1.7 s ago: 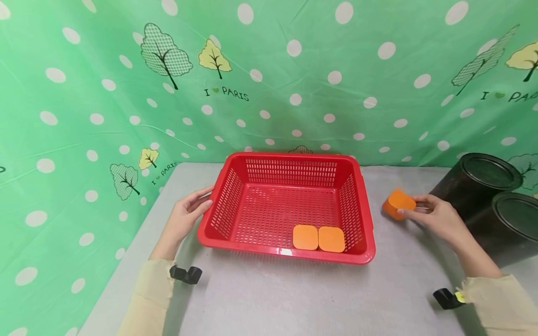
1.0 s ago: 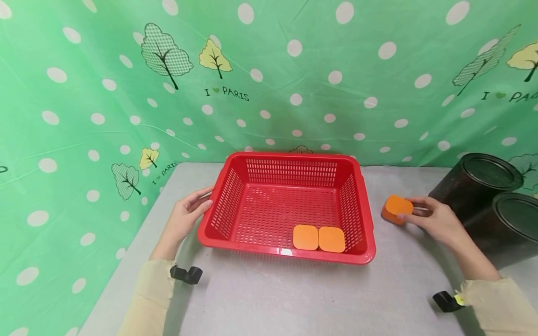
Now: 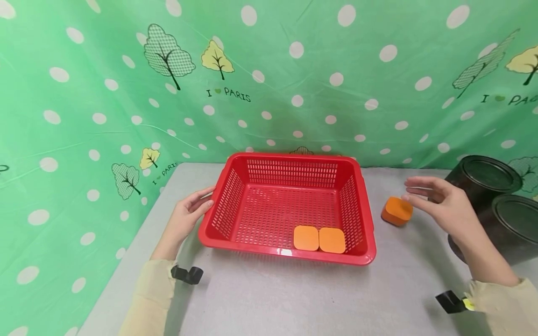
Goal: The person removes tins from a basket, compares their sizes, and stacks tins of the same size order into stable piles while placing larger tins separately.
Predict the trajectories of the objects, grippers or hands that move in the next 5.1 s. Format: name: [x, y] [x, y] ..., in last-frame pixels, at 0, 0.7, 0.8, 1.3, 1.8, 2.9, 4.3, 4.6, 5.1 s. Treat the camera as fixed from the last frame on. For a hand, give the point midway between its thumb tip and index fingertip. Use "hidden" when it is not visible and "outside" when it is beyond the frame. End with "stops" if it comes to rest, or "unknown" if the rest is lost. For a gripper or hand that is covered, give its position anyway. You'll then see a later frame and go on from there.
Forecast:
orange square tin: [306, 238] [306, 238] [306, 238] [306, 238] [306, 238] [306, 238] [299, 239] [300, 240] [293, 227]
right hand: [407, 190] [369, 184] [363, 183] [319, 165] [282, 175] [292, 234] [299, 235] [298, 237] [293, 222]

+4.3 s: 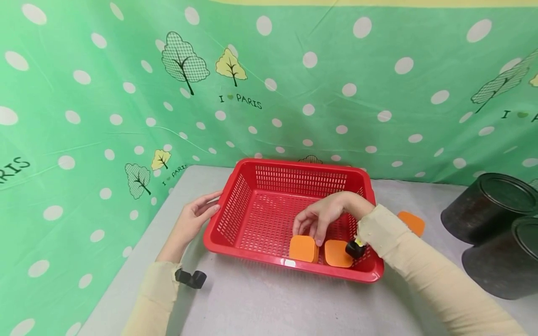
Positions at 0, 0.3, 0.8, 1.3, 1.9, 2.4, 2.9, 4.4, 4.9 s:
orange square tin: [303, 248] [305, 249] [298, 237] [323, 205] [401, 183] [416, 205] [416, 215] [417, 222] [417, 222]
right hand: [304, 244] [303, 245] [299, 230] [326, 198] [405, 185] [423, 209] [425, 219] [430, 196] [402, 181]

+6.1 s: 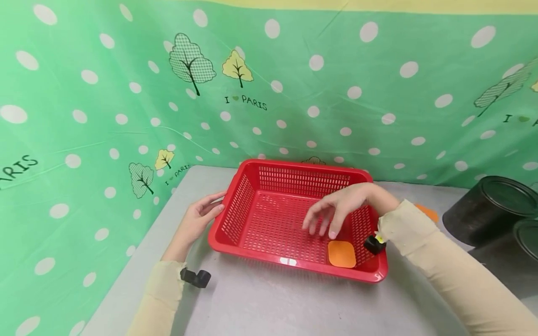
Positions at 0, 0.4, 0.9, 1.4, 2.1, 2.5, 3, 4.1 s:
orange square tin: [341, 254] [341, 254] [330, 254] [323, 253] [308, 241] [309, 226] [331, 204] [423, 196]
right hand: [315, 235] [323, 250] [325, 252] [321, 250] [309, 237] [311, 220] [334, 199] [429, 198]

